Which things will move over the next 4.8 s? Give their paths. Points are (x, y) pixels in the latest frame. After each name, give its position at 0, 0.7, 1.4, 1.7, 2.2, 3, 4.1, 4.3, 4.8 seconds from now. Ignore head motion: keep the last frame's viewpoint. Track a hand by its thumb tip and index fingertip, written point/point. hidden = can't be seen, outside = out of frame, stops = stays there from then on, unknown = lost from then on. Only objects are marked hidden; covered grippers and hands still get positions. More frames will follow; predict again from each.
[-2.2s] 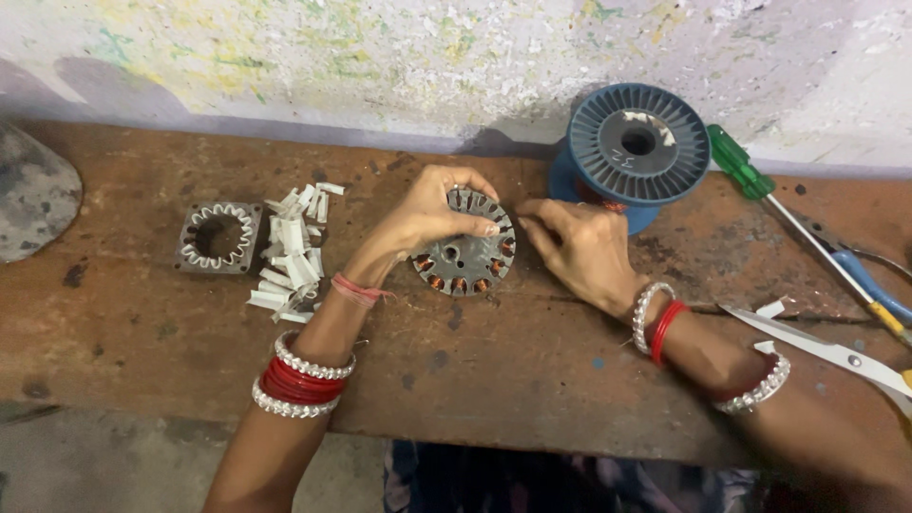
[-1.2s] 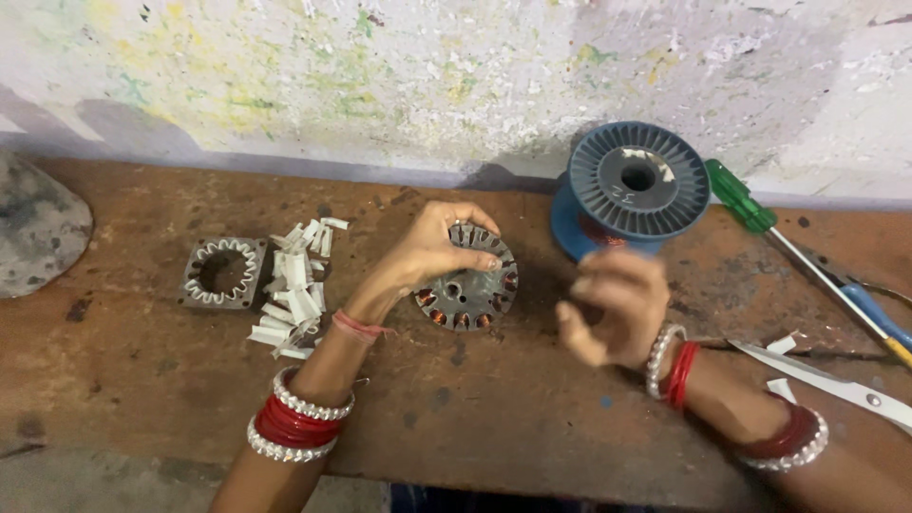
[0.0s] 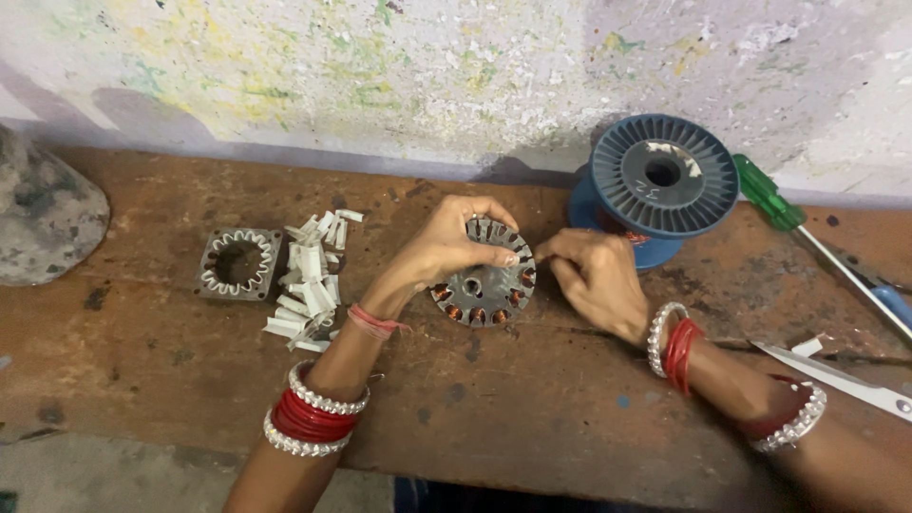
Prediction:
right hand: (565, 256)/(541, 253) (557, 268)/(528, 267) (541, 259)/(537, 238) (553, 258)/(529, 224) (542, 261)/(558, 268) (546, 257)/(530, 231) (558, 246)/(570, 267) (567, 237)/(574, 260) (539, 298)/(531, 287)

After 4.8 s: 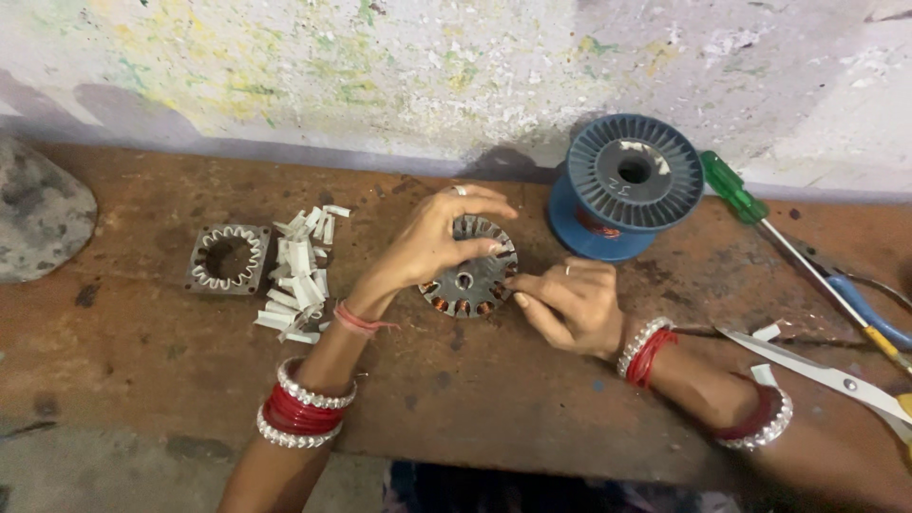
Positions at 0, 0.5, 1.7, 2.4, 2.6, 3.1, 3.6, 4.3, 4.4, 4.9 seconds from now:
left hand: (500, 247)/(510, 219) (609, 297)/(606, 257) (603, 380)/(574, 372) (615, 400)/(579, 385) (630, 401)/(607, 360) (469, 170)/(469, 164) (490, 221)/(491, 213) (497, 229)/(489, 222) stops
right hand: (523, 291)/(515, 280) (531, 327)/(527, 306) (548, 254)/(547, 223) (514, 290)/(545, 268) (537, 271)/(537, 271) (524, 236)/(520, 233) (526, 237)/(525, 236) (529, 240)/(517, 227) (537, 247)/(518, 239) (535, 239)/(521, 242)

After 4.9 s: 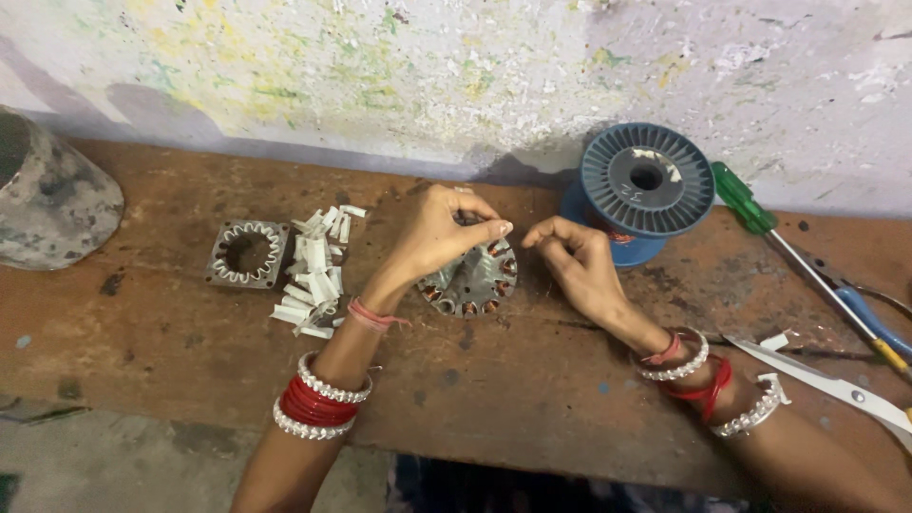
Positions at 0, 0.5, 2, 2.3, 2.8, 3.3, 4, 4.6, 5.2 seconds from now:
round metal stator with copper coils: (467, 268) (465, 268) (449, 268) stops
blue spool of copper wire: (638, 194) (638, 194) (638, 194) (638, 194) (647, 185) (681, 146) (712, 190) (700, 250) (658, 186)
left hand: (503, 230)/(498, 224) (502, 229)/(494, 224) (471, 209)/(462, 213) (434, 153)/(431, 155) (630, 204)/(612, 133) (632, 251)/(574, 211) (612, 247)/(610, 264) (589, 234)/(593, 232) (635, 250)/(560, 156)
right hand: (543, 242)/(528, 244) (536, 262)/(529, 267) (551, 252)/(544, 236) (605, 194)/(626, 149) (591, 208)/(632, 110) (718, 165)/(801, 74) (870, 155)/(758, 112) (778, 244)/(695, 171) (791, 134)/(667, 137)

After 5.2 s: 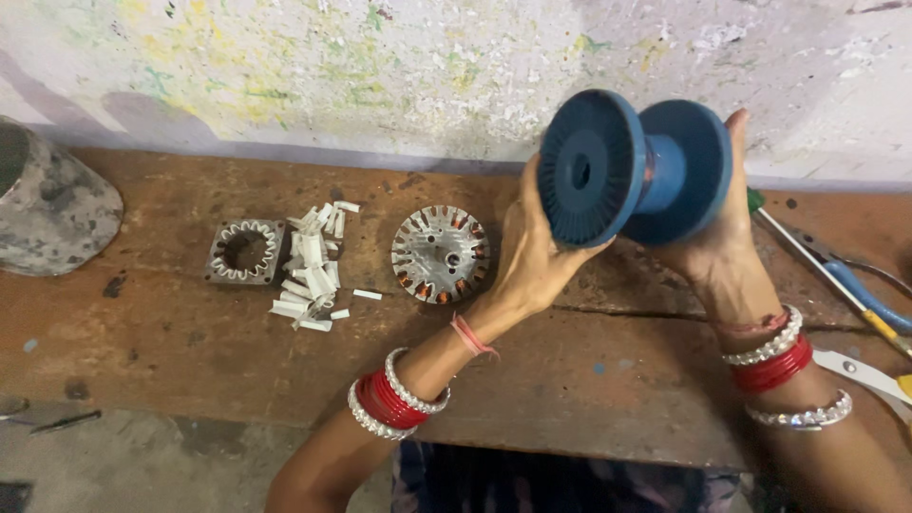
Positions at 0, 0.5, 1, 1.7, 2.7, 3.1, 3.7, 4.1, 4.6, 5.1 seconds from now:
blue spool of copper wire: (636, 171) (607, 177) (629, 180) (623, 187) stops
left hand: (614, 232)/(538, 144) (552, 192)/(520, 165) (606, 234)/(558, 154) (463, 199)/(439, 220) (479, 230)/(481, 219) (477, 235)/(480, 218) (480, 242)/(486, 221) (483, 240)/(487, 225) (482, 235)/(485, 225) (481, 249)/(488, 225)
right hand: (754, 114)/(642, 123) (693, 131)/(677, 142) (693, 155)/(700, 123) (504, 238)/(495, 211) (514, 240)/(508, 235) (512, 236)/(510, 228) (525, 221)/(524, 212) (537, 218)/(535, 212) (510, 252)/(493, 213) (509, 249)/(504, 240)

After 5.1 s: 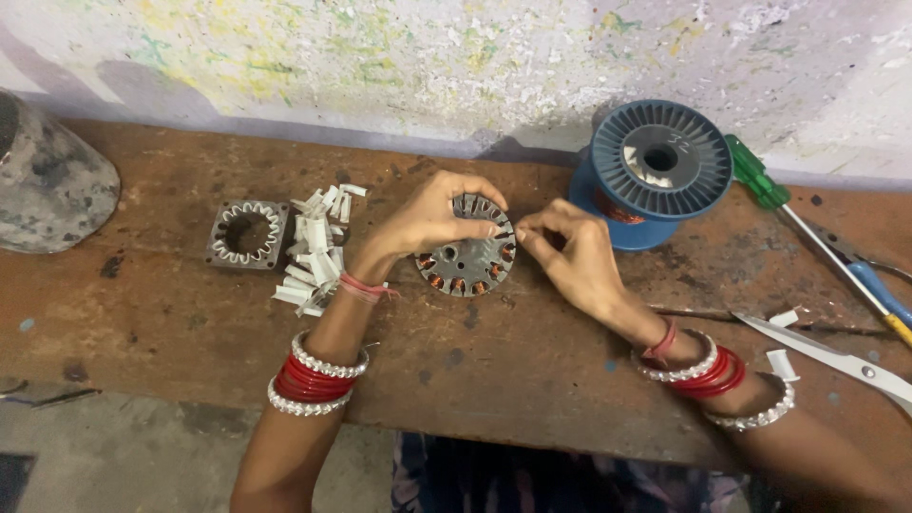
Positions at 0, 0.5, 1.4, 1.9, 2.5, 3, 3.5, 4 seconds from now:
right hand: (526, 238)/(521, 228) (532, 215)/(535, 208) (532, 241)/(518, 196) (527, 242)/(522, 232) (548, 209)/(546, 201) (538, 235)/(514, 205) (532, 225)/(532, 217) (545, 205)/(546, 202)

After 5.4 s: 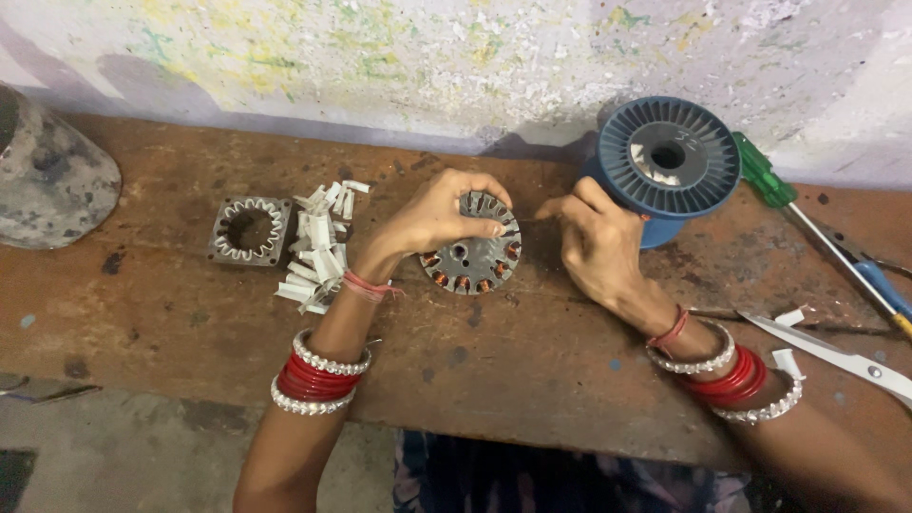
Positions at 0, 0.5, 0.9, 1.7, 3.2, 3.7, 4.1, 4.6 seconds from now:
right hand: (571, 214)/(546, 213) (569, 212)/(551, 197) (556, 224)/(533, 195) (524, 221)/(519, 213) (550, 233)/(543, 192) (534, 245)/(519, 210) (533, 226)/(533, 218) (558, 221)/(552, 184)

